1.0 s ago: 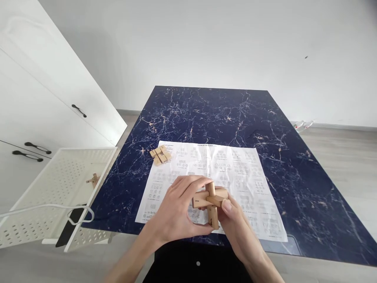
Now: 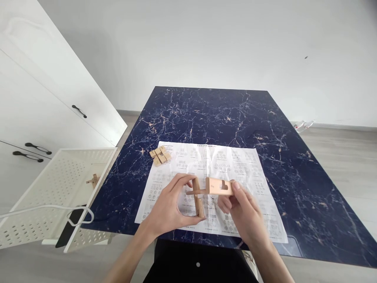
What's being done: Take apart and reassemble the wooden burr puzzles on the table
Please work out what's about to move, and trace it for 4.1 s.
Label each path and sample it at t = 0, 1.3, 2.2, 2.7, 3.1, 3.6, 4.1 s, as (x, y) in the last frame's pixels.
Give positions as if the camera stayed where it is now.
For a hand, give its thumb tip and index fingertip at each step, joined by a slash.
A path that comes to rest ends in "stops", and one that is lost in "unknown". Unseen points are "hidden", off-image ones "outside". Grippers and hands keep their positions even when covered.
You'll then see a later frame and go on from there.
slotted wooden slat marked 1: (220, 187) (219, 184) (219, 184) (224, 186) (229, 191) hidden hidden
notched wooden slat marked 2: (197, 192) (203, 204) (231, 175) (222, 175) (234, 185) hidden hidden
slotted wooden slat marked 3: (198, 200) (199, 202) (216, 201) (221, 200) (224, 200) (190, 188) (162, 179)
left hand: (203, 217)/(199, 180) (210, 211)/(202, 184) (222, 204)/(214, 206) (227, 205)/(219, 187) (240, 213)/(241, 180) (207, 198)/(213, 174) (165, 183)/(172, 165)
right hand: (234, 181)/(229, 203) (204, 210)/(212, 228) (239, 177)/(238, 184) (231, 180)/(224, 174) (242, 184)/(235, 174) (239, 190)/(236, 181) (238, 191)/(235, 182)

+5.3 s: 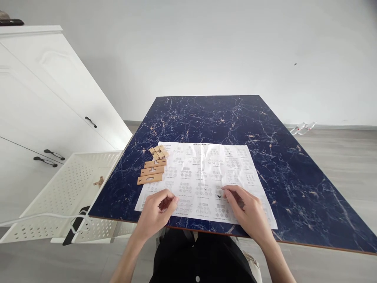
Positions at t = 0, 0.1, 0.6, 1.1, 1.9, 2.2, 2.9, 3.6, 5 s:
pale notched wooden block: (154, 154) (154, 154) (154, 154) (154, 154) (154, 154) (154, 154) (154, 154) (155, 154) (202, 183)
pale notched wooden block: (159, 153) (159, 153) (159, 153) (159, 153) (159, 153) (159, 153) (159, 153) (160, 152) (209, 182)
pale notched wooden block: (164, 151) (164, 151) (164, 151) (164, 151) (164, 151) (164, 151) (164, 151) (164, 151) (214, 184)
left hand: (178, 198)/(171, 211) (177, 198)/(172, 210) (176, 194)/(170, 207) (175, 193)/(169, 206) (175, 195)/(169, 206) (176, 195)/(171, 206) (176, 195)/(170, 205) (167, 156)/(158, 143) (211, 200)/(205, 172)
right hand: (226, 192)/(222, 193) (226, 192)/(222, 193) (226, 192)/(221, 194) (224, 192)/(220, 195) (224, 192)/(221, 194) (225, 192)/(221, 193) (233, 188)/(241, 204) (227, 191)/(242, 207) (218, 193)/(220, 188)

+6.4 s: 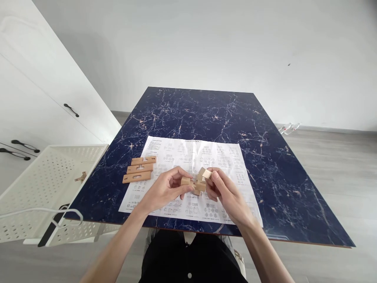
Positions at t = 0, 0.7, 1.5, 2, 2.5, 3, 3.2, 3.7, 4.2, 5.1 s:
pale notched wooden block: (191, 184) (183, 175) (190, 173) (196, 178) (194, 180) (193, 181) (192, 181) (188, 183) (184, 185) (192, 199)
pale notched wooden block: (197, 191) (197, 191) (197, 191) (197, 191) (197, 191) (197, 191) (197, 191) (197, 191) (198, 187) (197, 202)
pale notched wooden block: (203, 177) (196, 174) (195, 180) (196, 181) (194, 183) (193, 185) (192, 183) (189, 181) (183, 180) (191, 193)
left hand: (196, 187)/(191, 183) (189, 173)/(195, 173) (198, 185)/(195, 165) (203, 193)/(200, 172) (200, 193)/(202, 178) (199, 196)/(200, 178) (199, 194)/(201, 181) (195, 199)/(195, 177) (193, 198)/(186, 171) (197, 213)/(197, 181)
right hand: (213, 172)/(207, 183) (208, 175)/(194, 171) (201, 182)/(197, 176) (202, 184)/(200, 178) (203, 186)/(198, 182) (200, 188)/(199, 182) (198, 186)/(198, 181) (204, 181)/(200, 173) (196, 195)/(199, 176) (202, 212)/(193, 186)

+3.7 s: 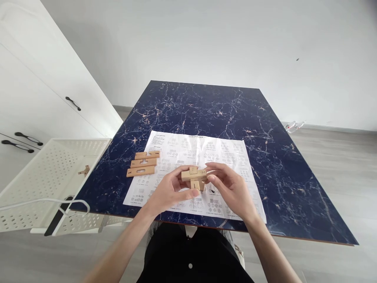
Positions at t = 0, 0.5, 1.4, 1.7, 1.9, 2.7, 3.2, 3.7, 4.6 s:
notched wooden slat marked 2: (147, 155) (147, 155) (147, 155) (147, 155) (147, 155) (147, 155) (147, 155) (148, 155) (155, 158)
slotted wooden slat marked 3: (141, 171) (141, 171) (141, 171) (141, 171) (141, 171) (141, 171) (141, 171) (142, 171) (149, 175)
pale notched wooden block: (194, 177) (189, 179) (197, 193) (196, 192) (196, 194) (193, 202) (203, 195) (252, 146) (252, 149)
pale notched wooden block: (201, 186) (204, 181) (206, 195) (204, 194) (201, 196) (193, 194) (204, 187) (254, 142) (253, 144)
pale notched wooden block: (194, 175) (187, 174) (195, 187) (196, 186) (195, 188) (188, 194) (200, 187) (251, 145) (254, 148)
left hand: (200, 193)/(199, 171) (197, 192)/(190, 166) (201, 207)/(201, 176) (202, 206)/(202, 176) (202, 207)/(203, 179) (200, 211)/(200, 179) (201, 211)/(197, 170) (150, 173)/(143, 154) (158, 177)/(151, 156)
right hand: (209, 176)/(205, 168) (199, 190)/(203, 171) (208, 206)/(197, 181) (204, 200)/(197, 179) (201, 203)/(195, 181) (199, 185)/(209, 203) (212, 180)/(216, 204) (259, 147)/(261, 157) (222, 190)/(222, 194)

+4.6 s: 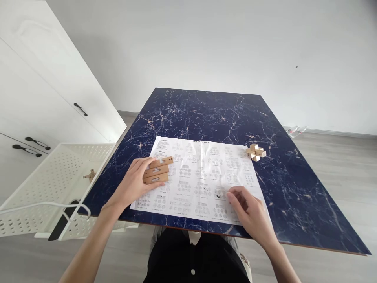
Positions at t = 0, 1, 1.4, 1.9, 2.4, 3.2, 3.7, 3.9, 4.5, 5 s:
slotted wooden slat marked 1: (156, 171) (190, 181) stops
notched wooden slat marked 2: (161, 163) (193, 171) (192, 174) (208, 186) (213, 194) (207, 193) (207, 193) (206, 193) (201, 197) (201, 197)
slotted wooden slat marked 3: (156, 179) (189, 191) (190, 192) (189, 192) (190, 191) (190, 184) (190, 183) (192, 184) (196, 187) (196, 188)
left hand: (164, 181)/(157, 160) (189, 172)/(183, 174) (184, 172)/(181, 178) (186, 196)/(181, 195) (193, 196)/(191, 199) (188, 200)/(191, 178) (187, 200)/(193, 177) (188, 198)/(194, 177) (191, 203)/(196, 181) (190, 204)/(196, 184)
right hand: (228, 195)/(228, 199) (205, 187)/(203, 186) (204, 182)/(204, 171) (217, 187)/(216, 198) (222, 195)/(216, 205) (211, 193)/(207, 203) (210, 195)/(206, 207) (210, 194)/(206, 203) (205, 200)/(202, 213) (206, 200)/(204, 213)

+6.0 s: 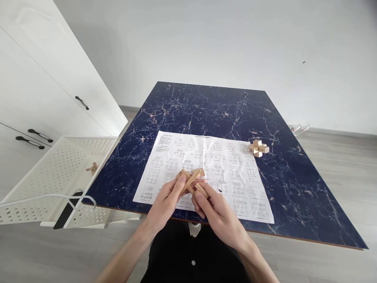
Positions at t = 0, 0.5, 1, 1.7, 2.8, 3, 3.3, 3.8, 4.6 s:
slotted wooden slat marked 1: (192, 175) (191, 174) (195, 175) (190, 182) (186, 202) (187, 199) (218, 189) (269, 164) (268, 161)
notched wooden slat marked 2: (191, 186) (171, 179) (171, 183) (182, 202) (189, 208) (191, 207) (222, 195) (268, 162) (271, 163)
slotted wooden slat marked 3: (188, 182) (164, 176) (165, 178) (177, 187) (192, 201) (195, 198) (222, 187) (273, 162) (266, 158)
left hand: (186, 177)/(203, 177) (162, 168)/(175, 168) (162, 171)/(175, 172) (177, 179)/(189, 188) (189, 180)/(191, 187) (191, 179)/(194, 187) (185, 166)/(193, 170) (180, 172)/(179, 173) (180, 174)/(179, 175)
right hand: (196, 190)/(193, 202) (202, 179)/(199, 170) (202, 178)/(202, 182) (199, 176)/(194, 180) (196, 196)/(197, 198) (200, 197)/(200, 200) (231, 185)/(229, 193) (275, 166)/(282, 170) (241, 188)/(237, 190)

